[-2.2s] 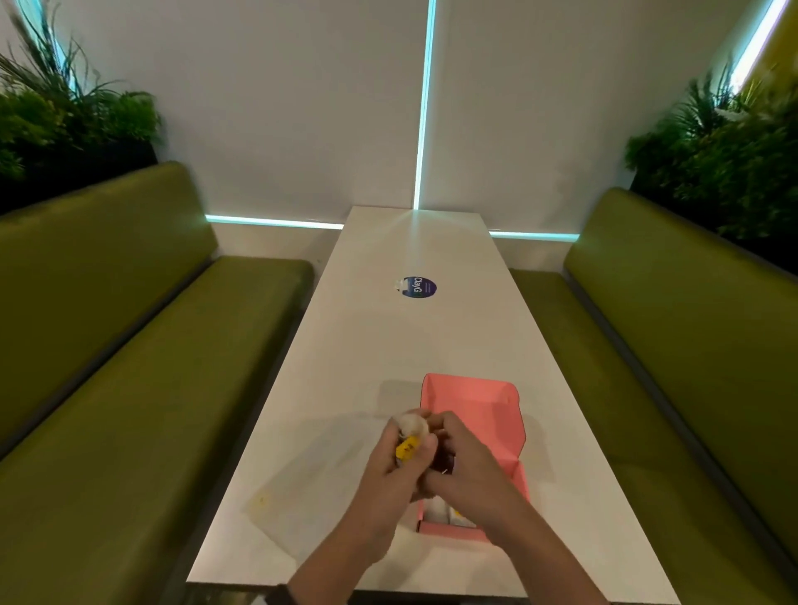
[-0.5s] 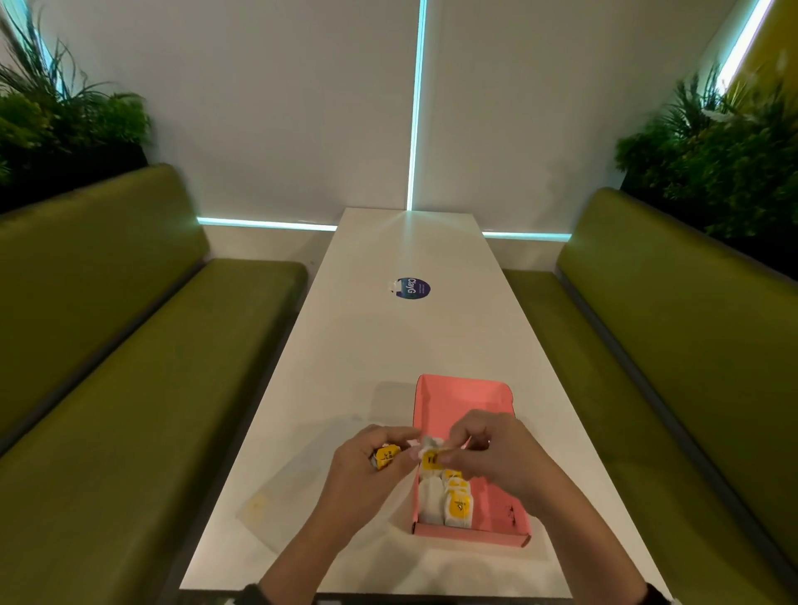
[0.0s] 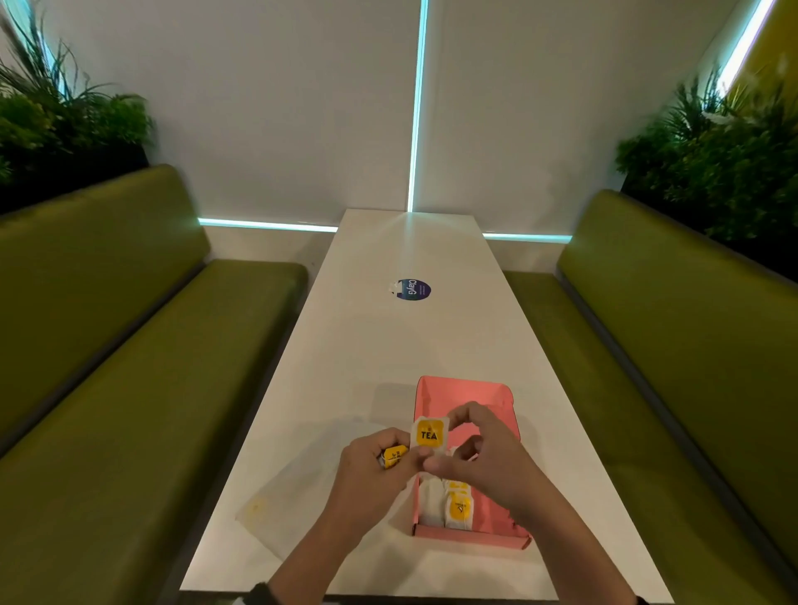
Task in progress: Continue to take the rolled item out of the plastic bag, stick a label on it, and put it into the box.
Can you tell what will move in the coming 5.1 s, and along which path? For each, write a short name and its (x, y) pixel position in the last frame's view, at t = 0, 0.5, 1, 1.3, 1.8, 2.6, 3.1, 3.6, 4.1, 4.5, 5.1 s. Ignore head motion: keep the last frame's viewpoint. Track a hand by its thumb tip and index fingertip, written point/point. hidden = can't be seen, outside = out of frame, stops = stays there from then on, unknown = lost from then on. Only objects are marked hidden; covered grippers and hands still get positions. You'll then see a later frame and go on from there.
tea bag with yellow label: (429, 437) (420, 436) (421, 446) (424, 450) (436, 455) (429, 449) (427, 439) (412, 432) (439, 448) (458, 447) (493, 485)
tea bag with yellow label: (393, 455) (378, 448) (383, 451) (384, 452) (395, 466) (392, 459) (387, 453) (380, 448) (401, 456) (413, 463) (420, 536)
left hand: (427, 448)/(429, 460) (411, 438)/(416, 442) (412, 447)/(418, 432) (419, 451)/(421, 437) (435, 467)/(431, 441) (422, 451)/(424, 447) (417, 434)/(417, 446) (405, 430)/(407, 437) (433, 440)/(435, 455) (445, 457)/(443, 455) (430, 530)/(424, 519)
right hand: (420, 460)/(438, 431) (437, 445)/(437, 458) (417, 457)/(416, 438) (419, 461)/(416, 431) (428, 465)/(433, 447) (433, 472)/(432, 443) (423, 475)/(430, 470) (434, 472)/(424, 458) (439, 458)/(436, 449) (468, 433)/(468, 437) (484, 497)/(489, 481)

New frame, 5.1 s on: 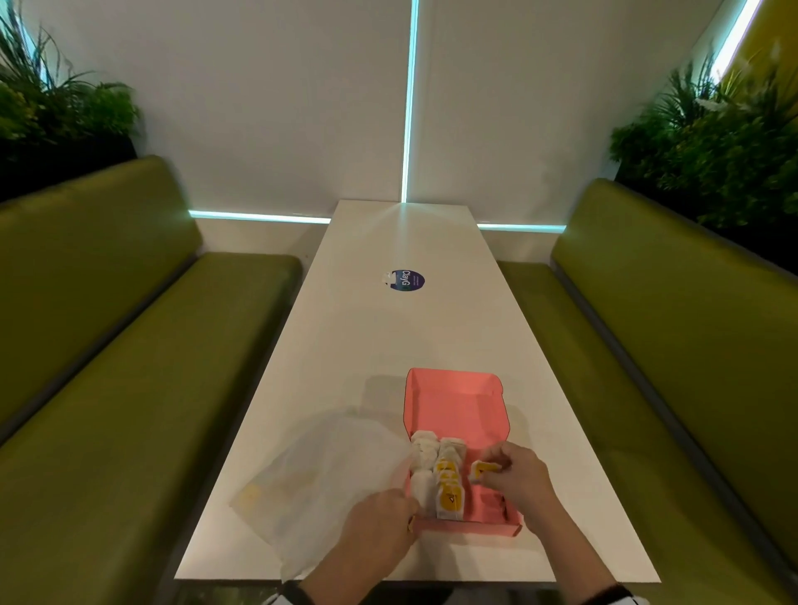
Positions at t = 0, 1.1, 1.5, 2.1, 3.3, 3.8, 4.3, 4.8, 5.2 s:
pink cardboard box: (459, 449) (456, 472) stops
tea bag with yellow label: (484, 472) (472, 484) stops
tea bag with yellow label: (413, 523) (400, 500) (394, 490) (409, 461) (428, 472) (429, 434) (440, 422) (437, 425) (440, 417)
left hand: (422, 516)/(417, 505) (410, 543)/(405, 531) (433, 507)/(402, 482) (445, 470)/(427, 452) (413, 439)/(428, 429) (422, 437)/(428, 444) (420, 442)/(421, 423) (413, 436)/(422, 439) (428, 444)/(439, 443)
right hand: (475, 484)/(480, 467) (473, 465)/(477, 467) (442, 465)/(443, 459) (428, 449)/(428, 452) (424, 459)/(434, 464) (418, 458)/(431, 442) (439, 427)/(437, 428) (434, 432)/(434, 429) (439, 420)/(441, 419)

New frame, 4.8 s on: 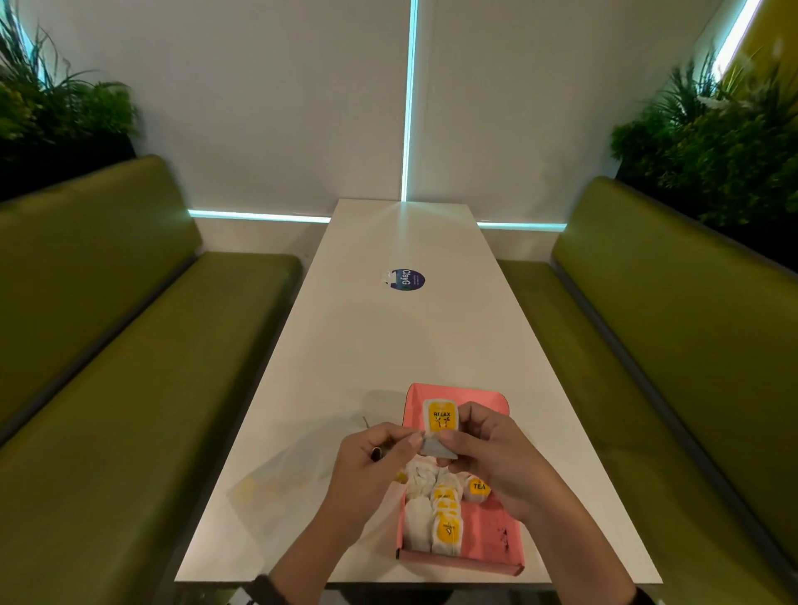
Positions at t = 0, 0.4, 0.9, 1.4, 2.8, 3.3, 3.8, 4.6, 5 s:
tea bag with yellow label: (439, 427) (442, 418) (451, 413) (441, 417) (473, 487) (472, 492) (463, 485) (468, 492) (471, 496)
tea bag with yellow label: hidden hidden hidden hidden hidden hidden hidden (413, 493) (432, 435)
left hand: (415, 437)/(424, 440) (430, 446)/(440, 445) (417, 434)/(418, 403) (443, 439)/(441, 425) (430, 545)/(428, 540) (433, 545)/(427, 535) (432, 541)/(433, 535) (402, 435)/(428, 434) (392, 431)/(419, 443)
right hand: (436, 433)/(436, 430) (440, 422)/(442, 420) (449, 417)/(453, 412) (441, 428)/(439, 423) (476, 476)/(475, 450) (480, 473)/(483, 479) (472, 484)/(468, 488) (421, 469)/(430, 461) (437, 434)/(448, 436)

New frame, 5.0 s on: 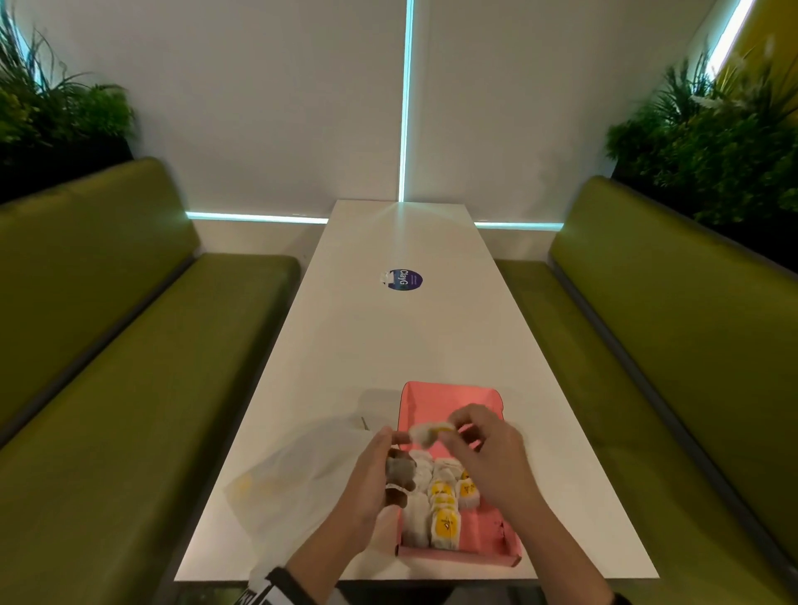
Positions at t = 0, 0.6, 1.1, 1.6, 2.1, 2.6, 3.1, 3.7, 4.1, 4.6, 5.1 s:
tea bag with yellow label: (430, 433) (448, 472) (442, 440) (450, 431) (446, 435) (453, 426) (455, 460) (468, 505) (467, 488) (463, 496) hidden
tea bag with yellow label: (399, 469) (395, 462) (399, 460) (398, 465) (402, 472) (386, 467) (413, 475) hidden hidden hidden (421, 483)
left hand: (390, 430)/(417, 441) (435, 465)/(434, 432) (443, 463)/(441, 443) (416, 440)/(425, 439) (440, 464)/(446, 455) (419, 456)/(426, 436) (452, 466)/(450, 467) (447, 543)/(448, 524) (436, 546)/(444, 534) (441, 544)/(440, 528) (428, 491)/(431, 444)
right hand: (435, 431)/(445, 433) (448, 460)/(456, 461) (437, 449)/(445, 447) (448, 432)/(449, 430) (443, 435)/(444, 438) (454, 431)/(458, 428) (452, 454)/(460, 448) (474, 498)/(471, 502) (467, 487)/(474, 465) (468, 501)/(453, 495) (439, 477)/(441, 476)

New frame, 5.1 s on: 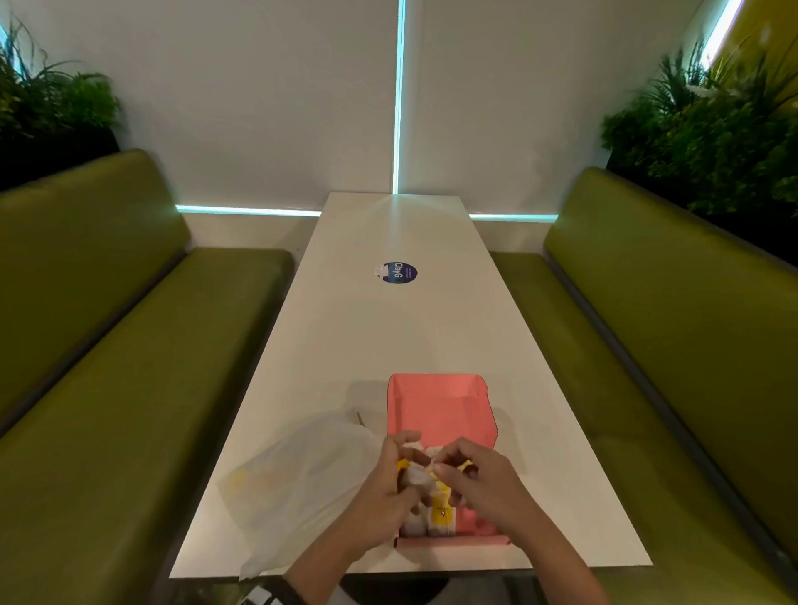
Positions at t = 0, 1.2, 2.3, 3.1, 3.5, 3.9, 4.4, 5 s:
tea bag with yellow label: (416, 476) (449, 488) (424, 453) (458, 457) (444, 441) (450, 442) (463, 432) (456, 417)
left hand: (423, 484)/(426, 438) (434, 472)/(438, 452) (419, 408)/(417, 391) (435, 436)/(437, 404) (433, 434)/(440, 423) (429, 430)/(428, 426) (447, 459)/(448, 455) (447, 455)/(466, 443)
right hand: (435, 470)/(437, 470) (429, 469)/(420, 449) (435, 452)/(438, 448) (463, 444)/(472, 445) (441, 443)/(443, 421) (444, 437)/(446, 443) (457, 425)/(455, 432) (462, 407)/(455, 411)

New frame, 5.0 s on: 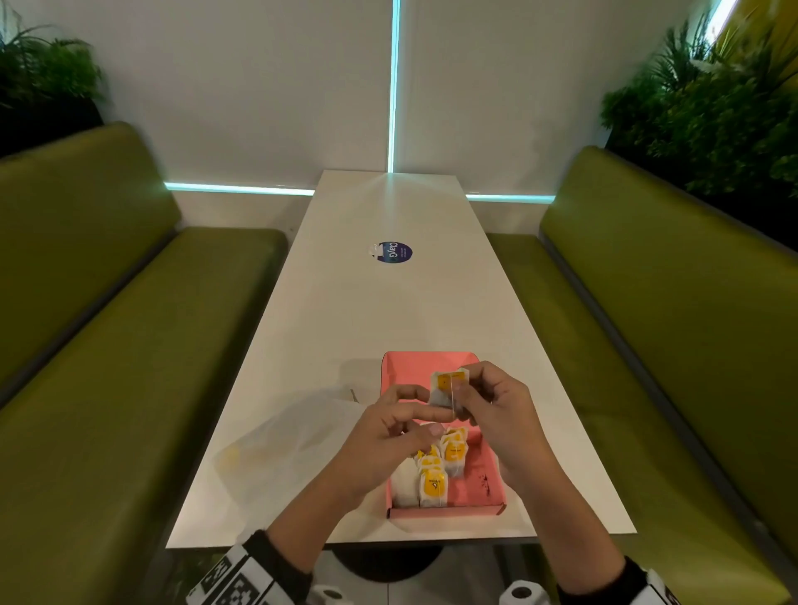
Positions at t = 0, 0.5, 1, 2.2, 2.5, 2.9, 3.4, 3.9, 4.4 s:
translucent plastic bag: (292, 454) (292, 454) (292, 454) (292, 454) (292, 454) (292, 454) (297, 426) (283, 414) (287, 417)
tea bag with yellow label: (449, 390) (449, 393) (467, 454) (454, 461) stops
left hand: (439, 426)/(458, 415) (445, 412)/(447, 399) (434, 485)/(433, 457) (415, 496)/(417, 493) (425, 501)/(428, 487) (337, 510)/(341, 502) (295, 451)/(281, 393) (292, 469)/(283, 398) (306, 457)/(279, 401)
right hand: (454, 381)/(448, 384) (450, 388)/(447, 387) (464, 450)/(468, 449) (459, 454)/(456, 443) (459, 450)/(454, 443) (369, 483)/(352, 490) (356, 424)/(347, 418) (310, 448)/(305, 423) (314, 430)/(314, 425)

